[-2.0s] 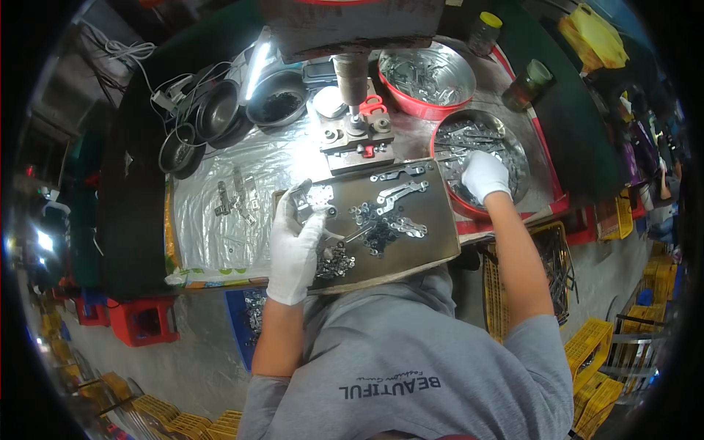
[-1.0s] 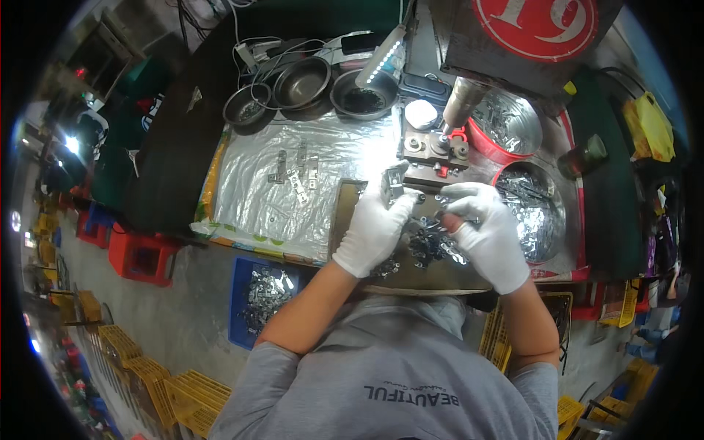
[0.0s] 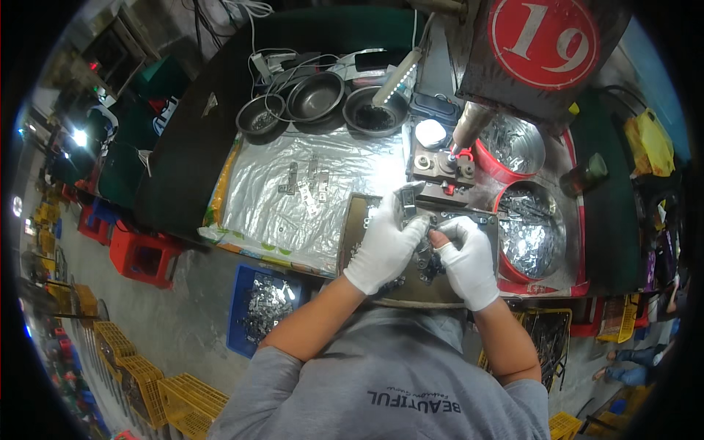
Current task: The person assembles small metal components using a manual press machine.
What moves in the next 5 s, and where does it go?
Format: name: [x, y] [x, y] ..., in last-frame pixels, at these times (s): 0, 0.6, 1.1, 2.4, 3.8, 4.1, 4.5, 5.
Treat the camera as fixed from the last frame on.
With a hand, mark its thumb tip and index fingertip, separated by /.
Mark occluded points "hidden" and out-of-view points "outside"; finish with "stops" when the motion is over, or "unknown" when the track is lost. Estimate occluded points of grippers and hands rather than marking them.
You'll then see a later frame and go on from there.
metal hinge assembly: [407, 203] [430, 178] [439, 171] [438, 157] [359, 146] [337, 183] [332, 207] [349, 226]
flat metal link arm: [433, 220] [453, 186] [458, 183] hidden hidden hidden hidden hidden
left hand: [425, 217]/[419, 187] [431, 157]/[432, 138] [439, 156]/[441, 138] [438, 130]/[438, 134] [387, 158]/[380, 135] [360, 196]/[365, 176] [356, 219]/[361, 208] [367, 243]/[375, 236]
right hand: [430, 234]/[439, 235] [536, 245]/[545, 243] [541, 261]/[546, 263] [540, 261]/[545, 263] [547, 253]/[552, 253] [437, 250]/[434, 243] [398, 258]/[395, 258] [398, 261]/[397, 261]

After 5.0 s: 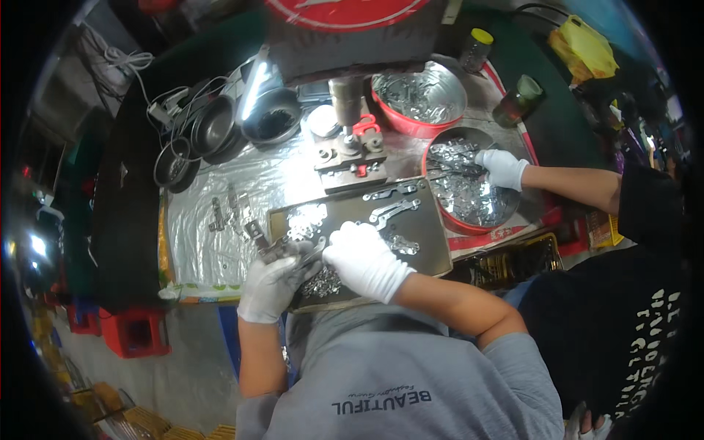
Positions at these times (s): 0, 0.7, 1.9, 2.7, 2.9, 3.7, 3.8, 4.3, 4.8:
metal hinge assembly: [269, 249] [283, 250] [293, 251] [292, 253] [303, 249] [295, 244] [295, 245] [298, 245] [281, 244]
left hand: [292, 259]/[299, 247] [311, 263]/[315, 253] [320, 262]/[332, 243] [318, 257]/[326, 244] [327, 255]/[338, 236] [325, 249]/[343, 234] [324, 250]/[344, 236] [324, 251]/[337, 235] [306, 249]/[318, 233]
right hand: [336, 262]/[336, 262] [351, 227]/[352, 223] [359, 233]/[351, 235] [341, 247]/[339, 236] [353, 239]/[351, 226] [362, 239]/[355, 226] [362, 234]/[352, 228] [358, 235]/[359, 234] [371, 249]/[368, 237]

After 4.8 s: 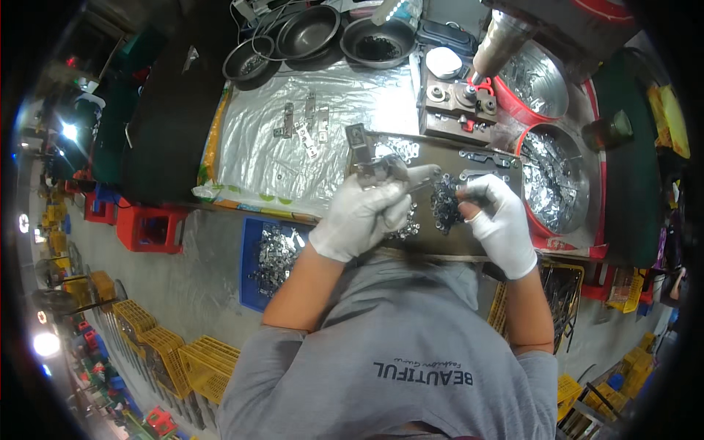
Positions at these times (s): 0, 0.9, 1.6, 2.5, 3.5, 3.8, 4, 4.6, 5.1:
metal hinge assembly: [374, 168] [357, 174] [389, 185] [392, 189] [303, 173] [307, 170] [312, 170] [328, 172] [352, 167]
left hand: [402, 182]/[419, 171] [383, 185]/[402, 171] [414, 202]/[429, 189] [418, 204]/[425, 202] [325, 181]/[327, 171] [331, 180]/[337, 169] [335, 178]/[339, 166] [353, 181]/[356, 168] [378, 179]/[383, 168]
right hand: [460, 208]/[461, 195] [457, 229]/[454, 227] [451, 201]/[456, 190] [445, 206]/[454, 195] [395, 166]/[387, 157] [390, 171]/[386, 164] [395, 170]/[386, 160] [412, 163]/[413, 154] [429, 166]/[429, 149]

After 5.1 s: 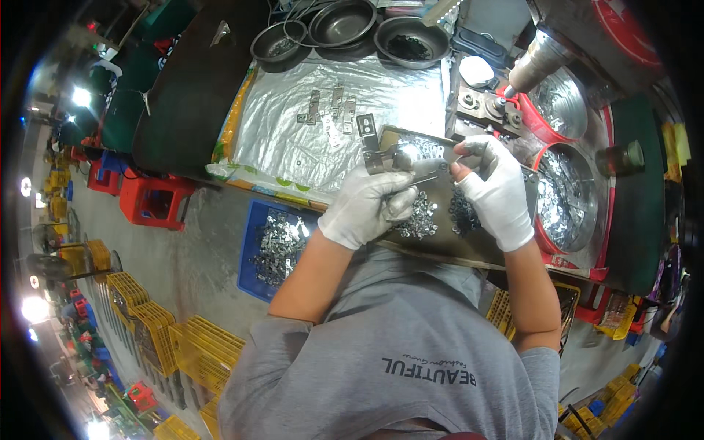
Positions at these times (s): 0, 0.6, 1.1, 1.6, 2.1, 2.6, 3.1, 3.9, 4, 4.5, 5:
metal hinge assembly: [381, 161] [448, 98] [463, 90] [462, 89] [406, 130] [371, 162] [385, 170] [391, 176] [392, 177] [372, 171] [364, 176]
left hand: [405, 175]/[411, 165] [458, 93]/[470, 100] [478, 73]/[484, 78] [480, 73]/[482, 80] [429, 150]/[441, 140] [400, 179]/[393, 170] [419, 185]/[407, 177] [429, 193]/[423, 185] [430, 194]/[423, 185] [411, 185]/[398, 177] [400, 189]/[381, 179]
right hand: [454, 169]/[456, 152] [496, 129]/[490, 142] [501, 109]/[497, 118] [502, 104]/[500, 118] [468, 177]/[471, 173] [444, 202]/[444, 197] [462, 180]/[455, 179] [475, 182]/[461, 180] [478, 183]/[463, 183] [469, 183]/[472, 174] [467, 186]/[466, 183]

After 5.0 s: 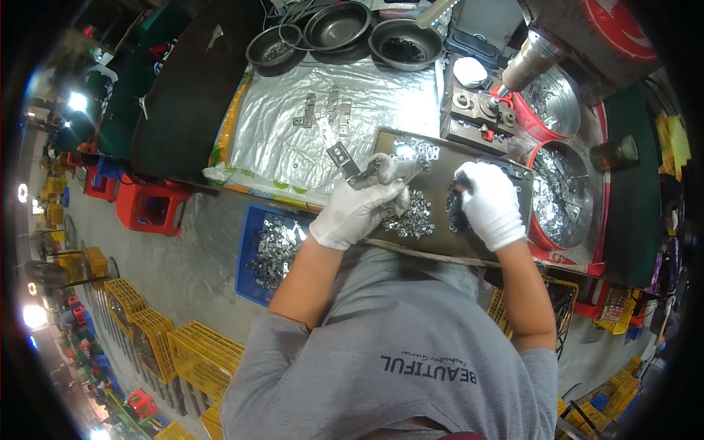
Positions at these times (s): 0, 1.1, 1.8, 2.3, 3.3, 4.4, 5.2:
metal hinge assembly: [361, 176] [405, 175] [391, 213] [377, 230] [353, 193] [389, 158] [407, 151]
left hand: [397, 188]/[378, 179] [431, 198]/[425, 191] [429, 232]/[412, 225] [414, 242]/[392, 232] [398, 206]/[372, 203] [414, 188]/[435, 190] [451, 167]/[448, 148]
right hand: [463, 185]/[462, 182] [461, 184]/[469, 182] [458, 219]/[471, 211] [447, 225]/[458, 214] [556, 170]/[560, 164] [568, 155]/[564, 148] [489, 159]/[484, 171]

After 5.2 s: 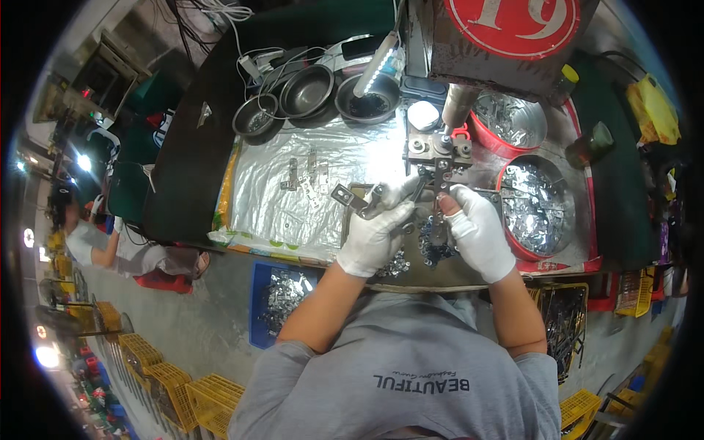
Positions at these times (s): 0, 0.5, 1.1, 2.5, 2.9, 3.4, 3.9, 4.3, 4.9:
metal hinge assembly: [368, 203] [375, 203] [419, 166] hidden hidden hidden hidden hidden hidden
long metal link plate: [439, 198] [432, 192] [435, 167] hidden hidden hidden hidden hidden hidden
metal hinge bracket: [293, 172] [293, 172] [293, 172] [293, 172] [293, 162] [297, 159] [351, 158] [391, 181] [384, 183]
left hand: [409, 210]/[404, 194] [412, 215]/[423, 190] [415, 146]/[422, 140] [291, 261]/[293, 246] [298, 172]/[287, 168] [299, 165]/[296, 152] [360, 177]/[340, 153] [392, 203]/[386, 177] [391, 207]/[383, 177]
right hand: [439, 196]/[443, 206] [434, 192]/[441, 206] [444, 159]/[434, 162] [435, 218]/[438, 218] [434, 225]/[430, 216] [415, 244]/[409, 243] [409, 216]/[410, 209] [397, 197]/[399, 189] [408, 218]/[408, 208]

